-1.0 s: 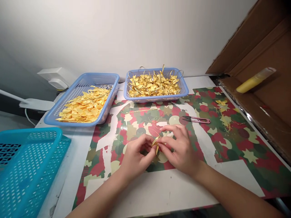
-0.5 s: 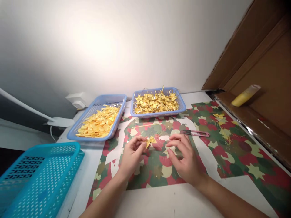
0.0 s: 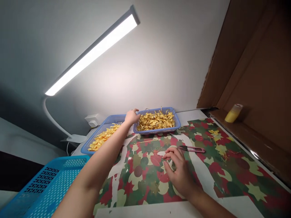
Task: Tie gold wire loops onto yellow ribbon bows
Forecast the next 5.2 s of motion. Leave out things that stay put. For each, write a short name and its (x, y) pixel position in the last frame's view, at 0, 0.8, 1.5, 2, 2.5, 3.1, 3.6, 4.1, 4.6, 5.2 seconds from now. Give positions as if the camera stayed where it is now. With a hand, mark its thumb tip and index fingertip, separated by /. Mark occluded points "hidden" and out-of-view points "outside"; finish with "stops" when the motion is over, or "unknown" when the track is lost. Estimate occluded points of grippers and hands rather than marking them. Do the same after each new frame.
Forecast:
left hand: (141, 110)/(139, 108) (156, 166)/(159, 154) (157, 172)/(156, 152) (156, 169)/(151, 149) (162, 177)/(163, 157) (161, 175)/(164, 159) (159, 167)/(158, 175) (156, 181)/(149, 186) (168, 159)/(171, 163) (168, 152)/(168, 161)
right hand: (168, 161)/(164, 161) (166, 155)/(163, 151) (164, 159)/(160, 151) (176, 155)/(176, 160) (172, 154)/(173, 155) (171, 153)/(172, 157) (160, 165)/(163, 167) (168, 156)/(171, 152) (164, 157)/(168, 153) (189, 151)/(192, 151)

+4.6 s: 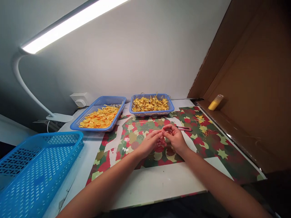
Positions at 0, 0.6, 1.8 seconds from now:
pink thread snips with black blades: (183, 128) (179, 128) (170, 131)
right hand: (161, 131)/(162, 129) (179, 131)/(181, 130) (171, 131)/(173, 136)

